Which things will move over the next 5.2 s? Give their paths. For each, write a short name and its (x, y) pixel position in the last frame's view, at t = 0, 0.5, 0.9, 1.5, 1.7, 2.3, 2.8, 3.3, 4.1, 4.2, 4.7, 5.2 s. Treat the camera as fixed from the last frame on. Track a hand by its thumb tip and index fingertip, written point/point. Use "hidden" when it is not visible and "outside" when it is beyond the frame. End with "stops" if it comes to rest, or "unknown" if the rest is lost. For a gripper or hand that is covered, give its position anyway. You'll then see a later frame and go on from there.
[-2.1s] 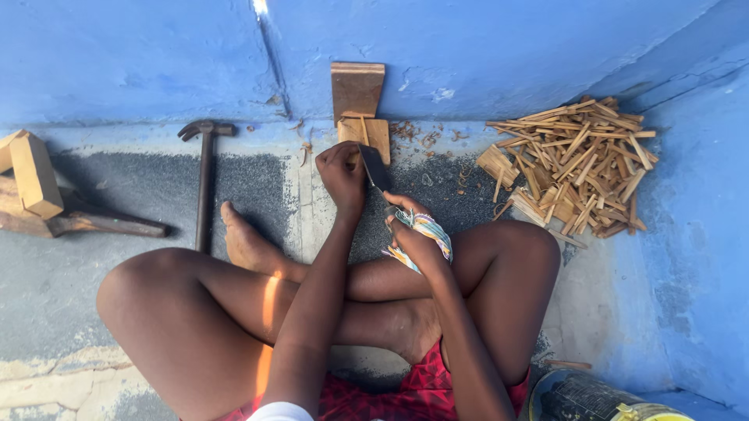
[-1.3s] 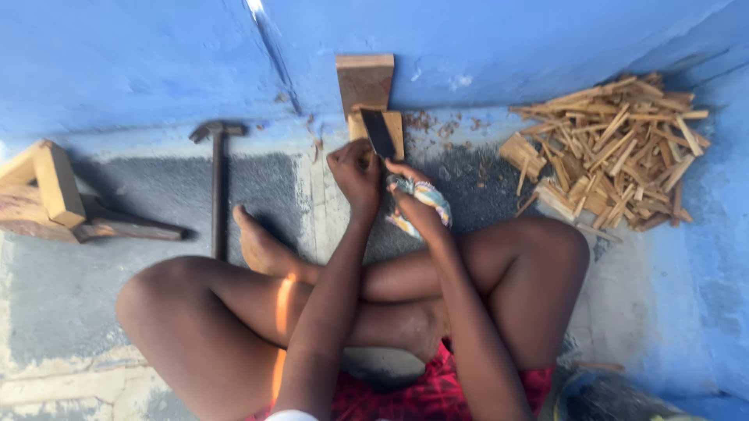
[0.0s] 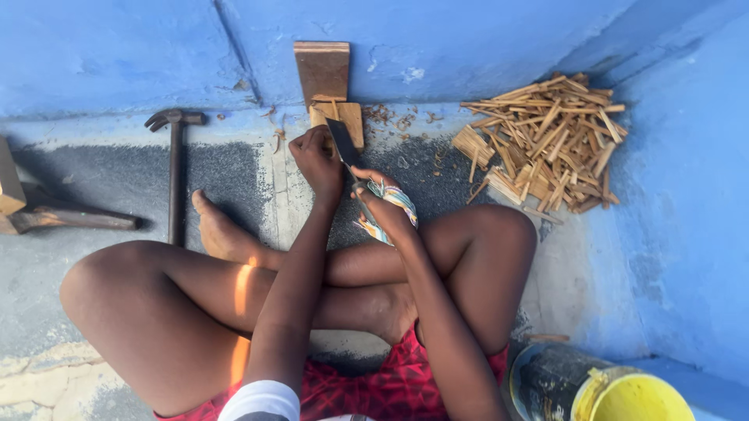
knife with dark blade: (350, 166) (351, 167) (350, 163) (348, 155) (353, 156) (350, 149) (347, 154) (356, 156) (359, 164) (358, 165) (351, 172) (347, 142)
right hand: (358, 192)/(353, 171) (356, 193)/(356, 169) (354, 190)/(353, 172) (353, 177)/(352, 162) (361, 186)/(360, 172) (360, 187)/(356, 160) (348, 176)/(350, 153) (357, 189)/(356, 160) (365, 185)/(361, 168) (363, 185)/(360, 170) (357, 192)/(354, 176) (353, 173)/(355, 147)

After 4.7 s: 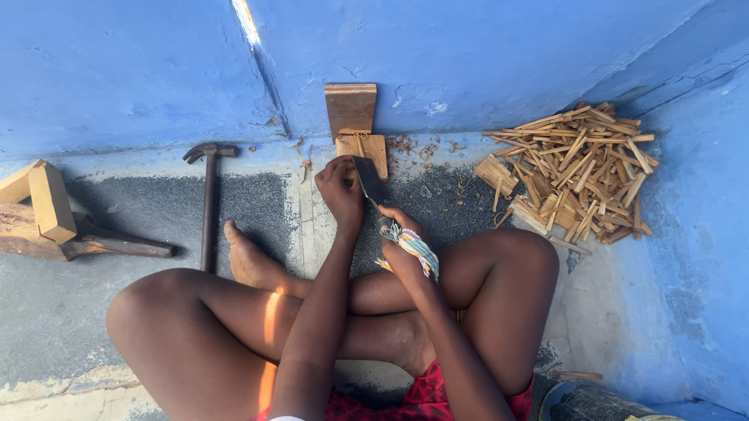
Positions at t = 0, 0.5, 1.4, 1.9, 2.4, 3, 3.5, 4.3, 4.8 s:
knife with dark blade: (377, 205) (375, 177) (417, 196) (422, 172) (479, 179) (461, 180) (469, 182) (428, 185) (406, 193)
thin wooden stick: (360, 149) hidden hidden (413, 186) (454, 191) (443, 193) (444, 197) (401, 202) (363, 146)
left hand: (360, 175)/(355, 167) (366, 175)/(355, 170) (359, 159)/(364, 150) (404, 193)/(409, 184) (375, 190)/(377, 186) (417, 203)/(420, 191) (420, 208)/(421, 205) (392, 208)/(395, 200) (367, 161)/(354, 150)
right hand: (383, 225)/(380, 209) (380, 207)/(382, 182) (420, 210)/(414, 199) (422, 196)/(416, 191) (467, 186)/(461, 188) (453, 189)/(445, 189) (446, 191)/(447, 193) (406, 195)/(408, 189) (399, 222)/(410, 193)

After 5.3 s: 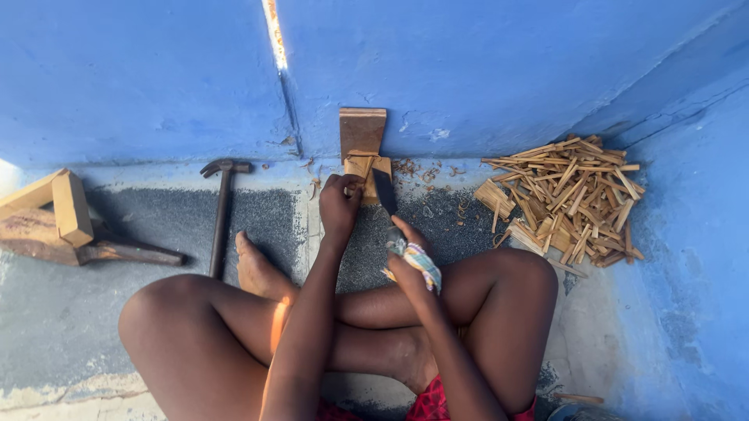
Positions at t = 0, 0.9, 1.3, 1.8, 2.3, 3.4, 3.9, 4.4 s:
knife with dark blade: (392, 214) (374, 207) (372, 210) (373, 202) (372, 208) (398, 210) (379, 200) (409, 205)
right hand: (388, 240)/(390, 220) (376, 238)/(376, 214) (372, 236)/(373, 214) (372, 228)/(374, 208) (371, 240)/(371, 213) (392, 230)/(397, 211) (377, 234)/(379, 208) (404, 224)/(406, 207)

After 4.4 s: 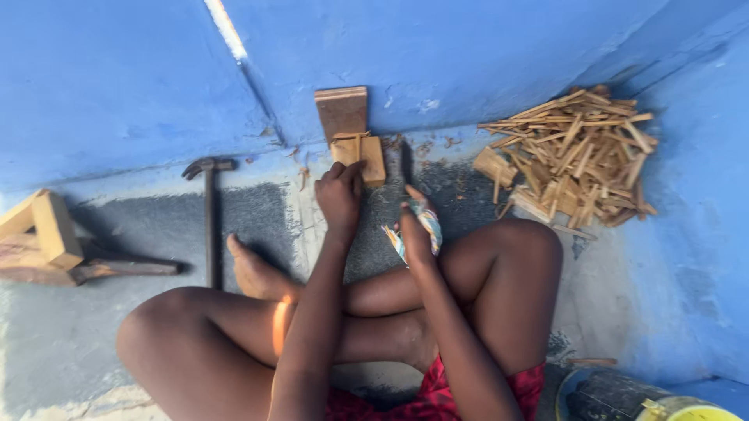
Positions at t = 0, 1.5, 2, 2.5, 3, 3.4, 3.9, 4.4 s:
knife with dark blade: (407, 185) (369, 186) (368, 178) (387, 186) (399, 188) (375, 194) (371, 186) (369, 192)
left hand: (358, 173)/(361, 162) (355, 174)/(351, 171) (354, 170)/(342, 171) (357, 173)/(356, 159) (359, 171)/(358, 159) (354, 171)/(351, 164) (354, 171)/(349, 167) (354, 169)/(340, 174)
right hand: (403, 205)/(404, 187) (378, 223)/(376, 193) (366, 218)/(367, 184) (387, 206)/(389, 188) (402, 212)/(399, 190) (385, 217)/(379, 196) (381, 215)/(373, 192) (377, 218)/(371, 195)

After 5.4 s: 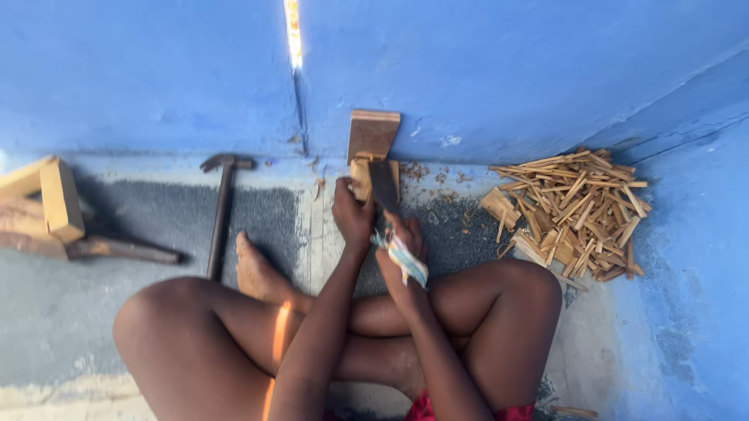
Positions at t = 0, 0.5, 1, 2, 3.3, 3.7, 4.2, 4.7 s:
knife with dark blade: (385, 210) (431, 222) (482, 199) (421, 283) hidden (350, 261) (352, 264) (415, 277)
thin wooden stick: (373, 163) (373, 168) (426, 193) (609, 412) (558, 301) stops
left hand: (375, 189)/(356, 183) (378, 187)/(367, 181) (413, 209)/(413, 205) outside (488, 198)/(491, 183) (500, 175)/(515, 165) (493, 172)/(497, 167) (457, 188)/(458, 177)
right hand: (388, 234)/(387, 213) (438, 236)/(437, 220) (462, 222)/(461, 207) (432, 317)/(422, 279) (393, 305)/(387, 272) (381, 293)/(377, 262) (394, 298)/(393, 263) (402, 320)/(408, 276)

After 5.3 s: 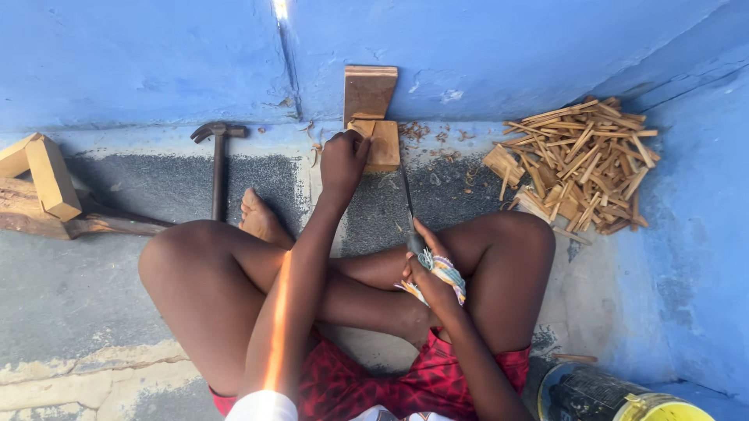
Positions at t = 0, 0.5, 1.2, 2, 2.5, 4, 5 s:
knife with dark blade: (412, 216) (409, 210) (397, 172) (395, 172) (393, 186) (381, 164) (391, 193)
left hand: (368, 144)/(359, 143) (362, 159)/(359, 143) (371, 155)/(366, 150) stops
right hand: (407, 256)/(413, 221) (408, 246)/(410, 213) (402, 196)/(398, 175) (402, 195)/(397, 174) (398, 209)/(397, 186) (384, 184)/(384, 163) (397, 215)/(395, 196)

